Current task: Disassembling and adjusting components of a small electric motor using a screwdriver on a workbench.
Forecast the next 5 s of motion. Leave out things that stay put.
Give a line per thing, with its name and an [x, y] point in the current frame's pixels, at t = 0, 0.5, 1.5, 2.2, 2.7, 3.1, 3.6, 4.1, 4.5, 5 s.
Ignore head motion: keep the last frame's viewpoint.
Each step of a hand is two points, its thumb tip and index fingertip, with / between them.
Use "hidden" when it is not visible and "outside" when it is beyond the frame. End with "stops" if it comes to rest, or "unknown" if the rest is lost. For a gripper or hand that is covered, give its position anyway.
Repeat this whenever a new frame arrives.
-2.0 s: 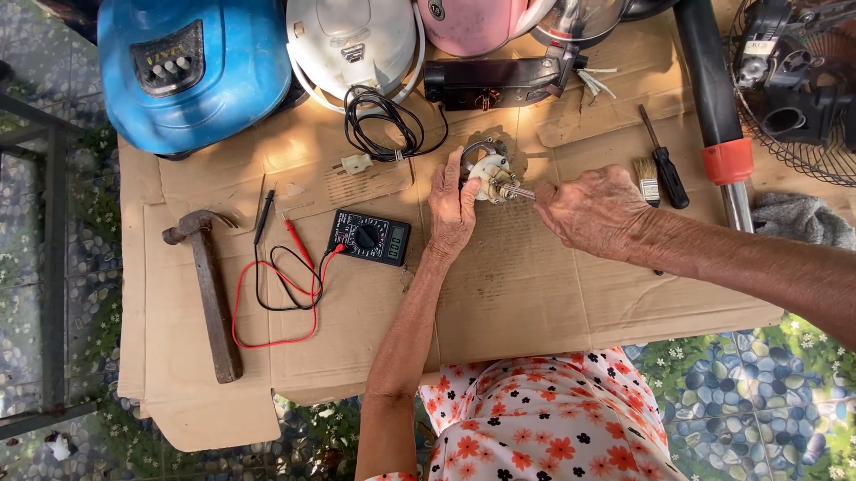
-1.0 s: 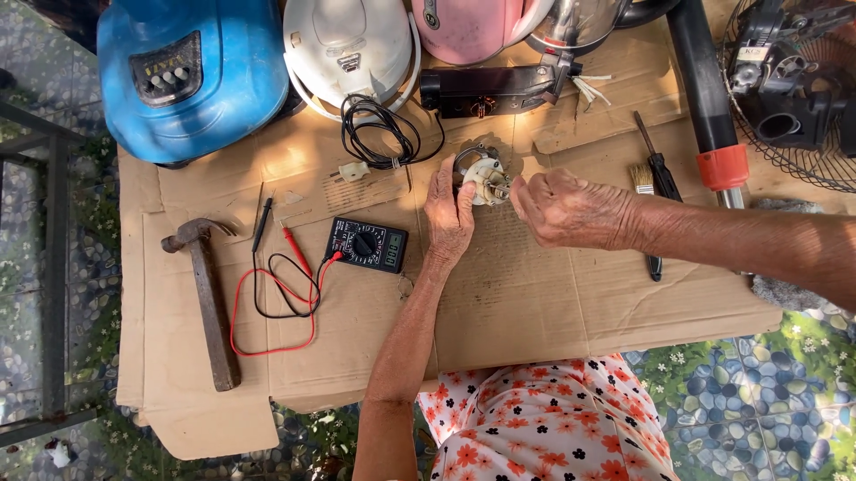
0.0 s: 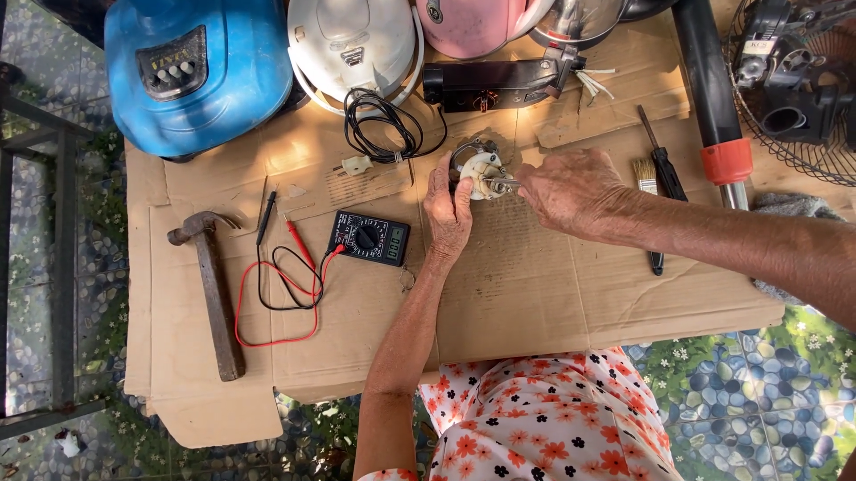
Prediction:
screwdriver with silver shaft: [514, 182] [499, 184] [525, 186] [534, 198] [526, 193] [520, 185] [517, 184] [508, 183] [502, 178] [511, 177]
right hand: [538, 199]/[546, 195] [528, 190]/[535, 190] [531, 183]/[533, 199] [543, 197]/[540, 215] [540, 200]/[551, 212] [559, 199]/[553, 191] [543, 190]/[546, 181] [542, 190]/[546, 186] [512, 183]/[543, 180] [530, 185]/[546, 193]

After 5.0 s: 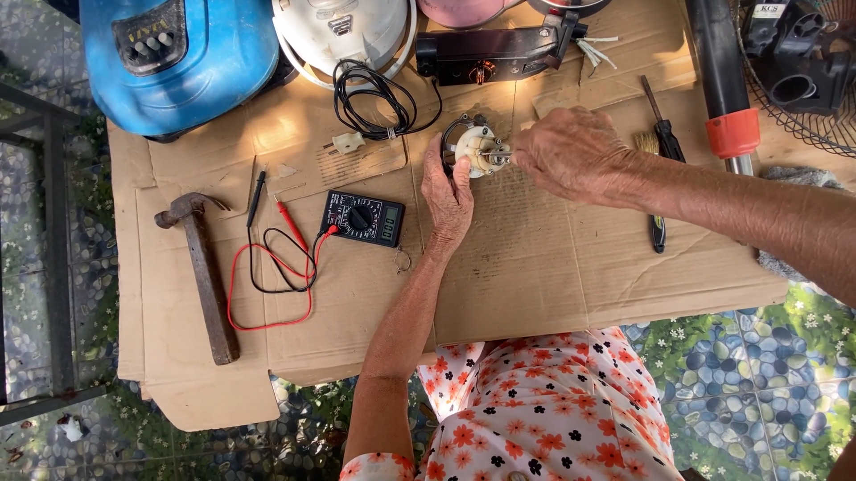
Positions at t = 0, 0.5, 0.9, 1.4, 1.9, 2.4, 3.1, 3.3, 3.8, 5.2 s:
screwdriver with silver shaft: [508, 154] [513, 154] [507, 157] [497, 155] [492, 154] [513, 151] [498, 155] [504, 157] [492, 161] [506, 169]
right hand: [527, 162]/[544, 170] [522, 165]/[523, 160] [521, 165]/[522, 162] [516, 168]/[532, 172] [527, 172]/[541, 166] [523, 162]/[529, 170] [541, 175]/[534, 166] [532, 167]/[542, 166] [514, 165]/[531, 161] [534, 187]/[545, 191]

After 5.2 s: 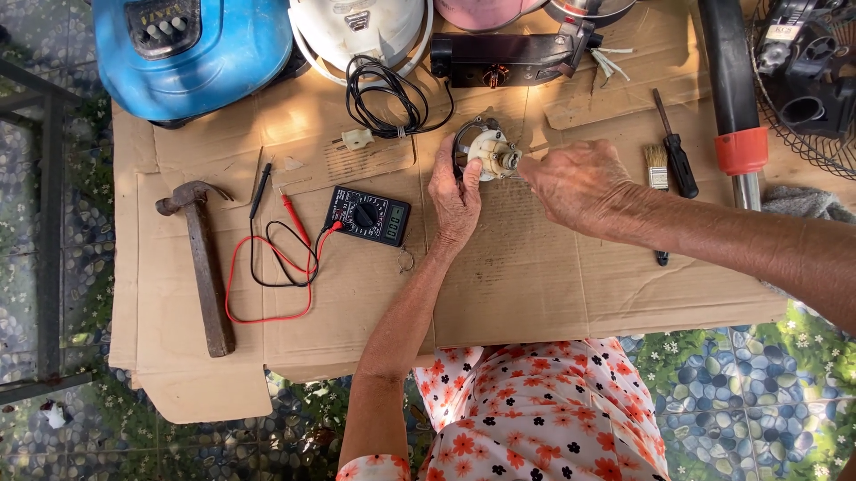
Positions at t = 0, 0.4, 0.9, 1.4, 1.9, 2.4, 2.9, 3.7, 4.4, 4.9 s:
right hand: [545, 192]/[556, 197] [543, 193]/[551, 196] [536, 188]/[556, 193] [547, 193]/[553, 203] [552, 175]/[544, 173] [540, 194]/[534, 186] [552, 191]/[547, 185] [538, 187]/[550, 183] stops

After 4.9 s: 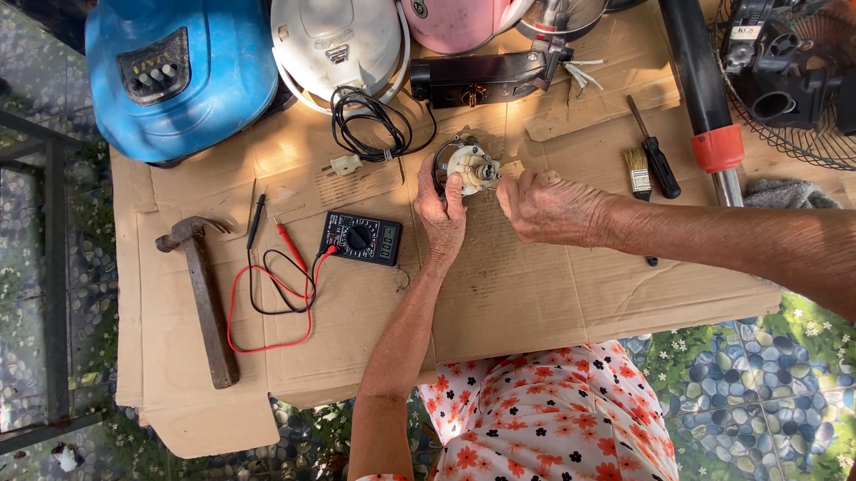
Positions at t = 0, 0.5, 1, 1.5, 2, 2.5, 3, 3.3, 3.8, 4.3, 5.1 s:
screwdriver with silver shaft: [495, 188] [492, 192] [497, 189] [510, 189] [499, 189] [510, 184] [495, 189] [498, 187] [498, 187] [510, 188] [508, 177]
right hand: [529, 201]/[534, 200] [525, 202]/[529, 200] [532, 202]/[533, 202] [525, 195]/[548, 205] [529, 206]/[536, 199] [523, 185]/[537, 195] [526, 203]/[534, 201] [532, 204]/[532, 198] [540, 194]/[541, 197] [540, 193]/[541, 191] [520, 183]/[534, 181]

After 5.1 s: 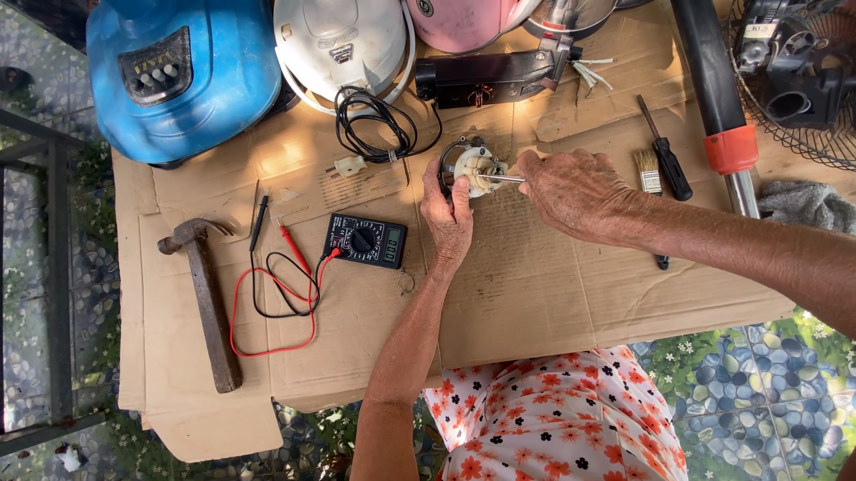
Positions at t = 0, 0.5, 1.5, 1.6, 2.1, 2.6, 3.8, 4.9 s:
screwdriver with silver shaft: [516, 179] [516, 174] [512, 174] [513, 173] [513, 174] [512, 173] [498, 168] [545, 157]
right hand: [528, 185]/[542, 183] [532, 183]/[546, 182] [533, 188]/[537, 180] [532, 182]/[541, 181] [533, 187]/[537, 180] [541, 192]/[535, 181] [532, 169]/[535, 173] [555, 169]/[557, 158]

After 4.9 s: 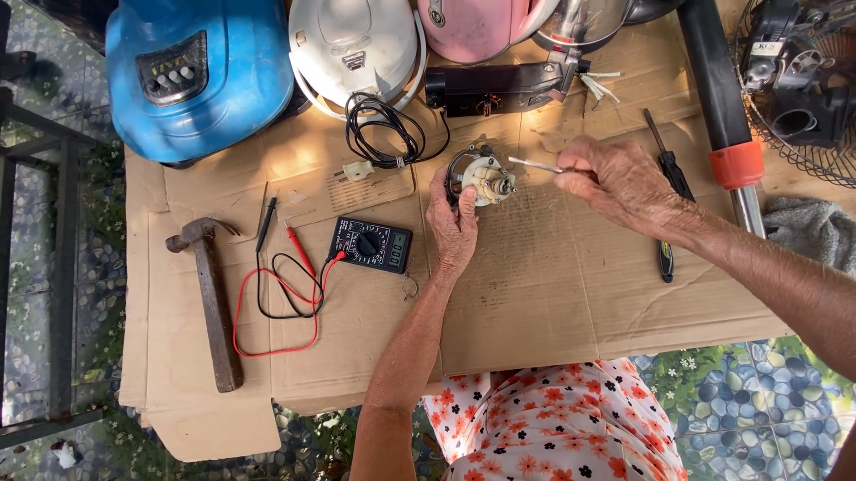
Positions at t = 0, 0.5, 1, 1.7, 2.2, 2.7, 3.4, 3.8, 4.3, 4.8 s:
screwdriver with silver shaft: [551, 168] [546, 190] [544, 188] [547, 187] [544, 182] [535, 171] [530, 171] [529, 175] [529, 172] [552, 182]
right hand: [561, 181]/[564, 169] [559, 195]/[552, 192] [559, 195]/[551, 191] [556, 194]/[554, 197] [555, 184]/[559, 197] [559, 193]/[571, 196] [567, 176]/[565, 172] [562, 182]/[565, 175] [561, 182]/[558, 174] [565, 188]/[582, 195]

